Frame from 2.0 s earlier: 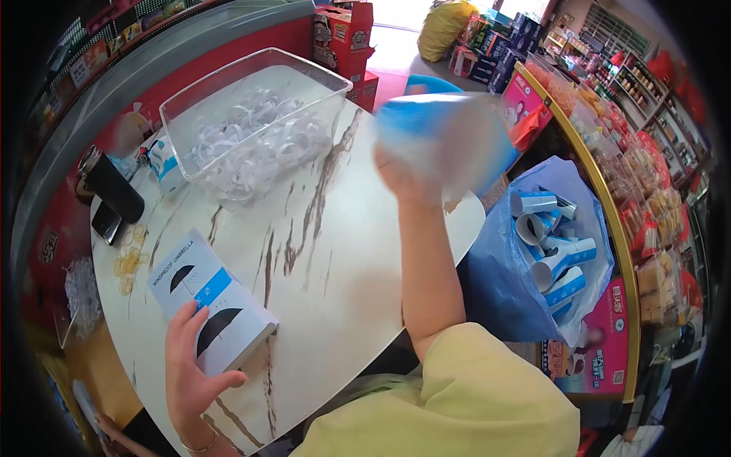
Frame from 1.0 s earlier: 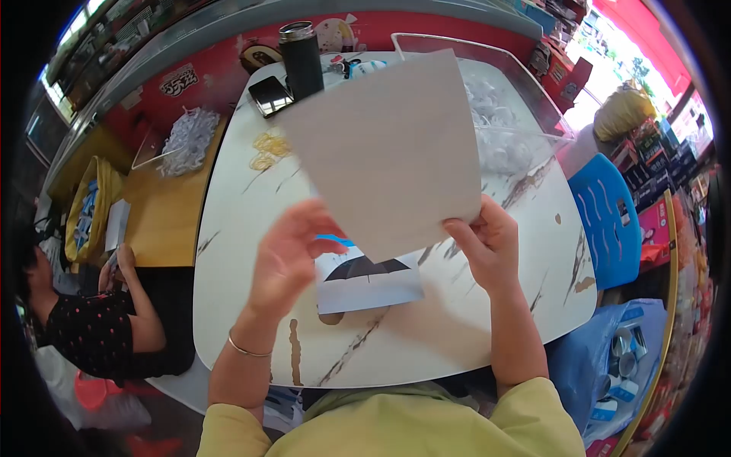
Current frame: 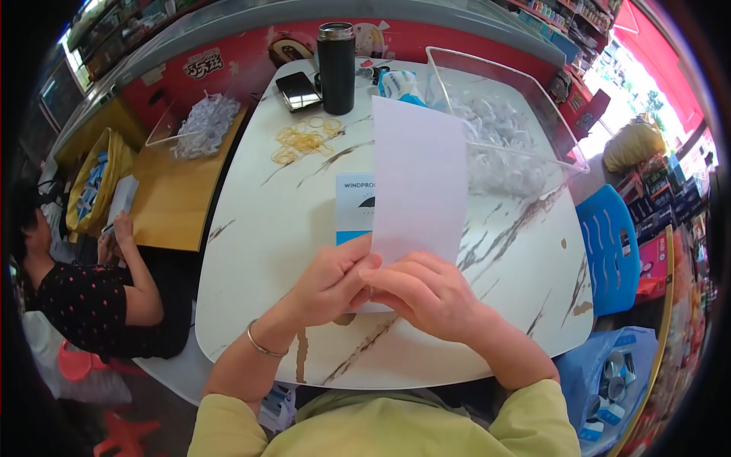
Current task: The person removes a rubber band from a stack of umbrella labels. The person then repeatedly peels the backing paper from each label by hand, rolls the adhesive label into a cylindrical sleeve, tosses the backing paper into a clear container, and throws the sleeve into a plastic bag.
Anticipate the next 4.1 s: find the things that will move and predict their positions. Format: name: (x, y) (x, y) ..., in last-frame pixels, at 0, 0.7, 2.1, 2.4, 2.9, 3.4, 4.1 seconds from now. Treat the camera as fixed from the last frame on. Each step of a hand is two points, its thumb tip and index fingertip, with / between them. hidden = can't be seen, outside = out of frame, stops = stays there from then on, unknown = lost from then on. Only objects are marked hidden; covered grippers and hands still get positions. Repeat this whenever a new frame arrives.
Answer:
umbrella label sheet: (418, 189) (417, 196) (410, 211) (391, 270) (402, 273) (414, 253) (416, 239)
left hand: (370, 258)/(380, 270) (372, 255)/(395, 261) (353, 244)/(377, 219) (287, 213)/(385, 229) (381, 284)/(385, 228) (376, 269)/(398, 239) (347, 228)/(354, 207)
right hand: (379, 296)/(368, 274) (382, 288)/(363, 271) (448, 251)/(433, 228) (430, 326)/(428, 309) (428, 304)/(440, 294) (426, 267)/(451, 230) (443, 250)/(449, 231)

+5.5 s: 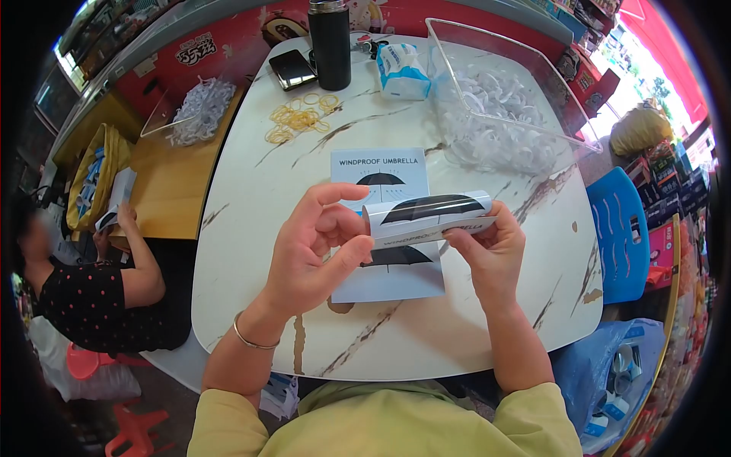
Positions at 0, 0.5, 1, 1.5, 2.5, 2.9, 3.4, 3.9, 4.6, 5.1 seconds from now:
left hand: (364, 240)/(360, 191) (363, 238)/(362, 209) (358, 229)/(355, 206) (355, 226)/(351, 198) (357, 227)/(352, 195) (356, 229)/(349, 192) (353, 232)/(343, 187) (351, 233)/(338, 176) (387, 263)/(388, 214) (369, 227)/(340, 168)
right hand: (448, 233)/(463, 209) (446, 232)/(461, 209) (461, 226)/(462, 213) (458, 228)/(460, 214) (456, 227)/(457, 216) (455, 228)/(457, 219) (452, 229)/(453, 219) (463, 220)/(452, 221) (441, 231)/(472, 200) (474, 221)/(455, 225)

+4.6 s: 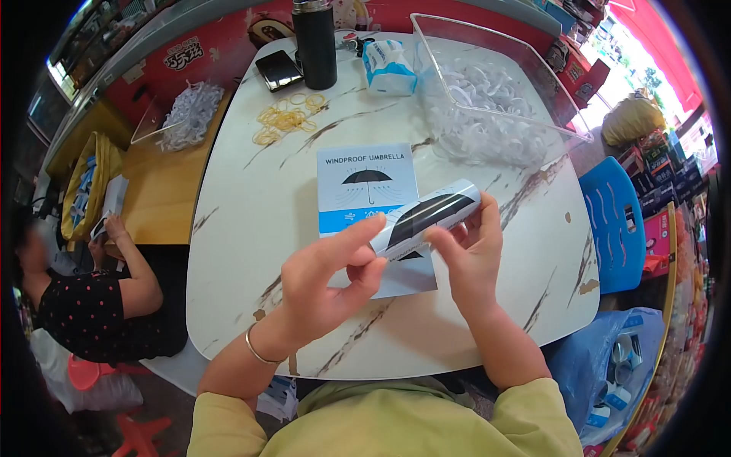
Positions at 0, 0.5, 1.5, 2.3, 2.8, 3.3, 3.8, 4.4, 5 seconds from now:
umbrella label sheet: (425, 219) (400, 217) (398, 214) (688, 326) hidden hidden hidden hidden hidden
umbrella label sheet: (369, 215) (369, 215) (369, 215) (369, 215) (418, 234) (407, 149) (361, 151) (350, 150) (348, 153)
left hand: (373, 261)/(371, 211) (354, 224)/(323, 166) (343, 231)/(325, 197) (385, 317)/(390, 250) (369, 288)/(379, 263) (329, 220)/(331, 210) (328, 215)/(350, 217) (324, 208)/(342, 233) (328, 215)/(337, 245)
right hand: (428, 226)/(459, 193) (462, 215)/(443, 220) (455, 219)/(448, 216) (678, 317)/(685, 286) (504, 257)/(514, 211) (479, 157)/(473, 140) (441, 170)/(465, 120) (348, 265)/(320, 250) (340, 267)/(318, 247)

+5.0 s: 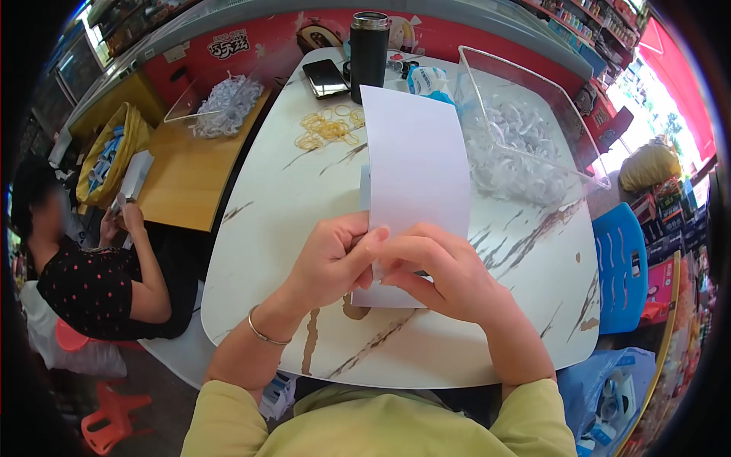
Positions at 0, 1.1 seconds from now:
thin white backing paper strip: (378, 270) (436, 245)
left hand: (385, 227)/(386, 255) (371, 210)/(392, 218)
right hand: (388, 275)/(379, 254) (443, 230)/(421, 214)

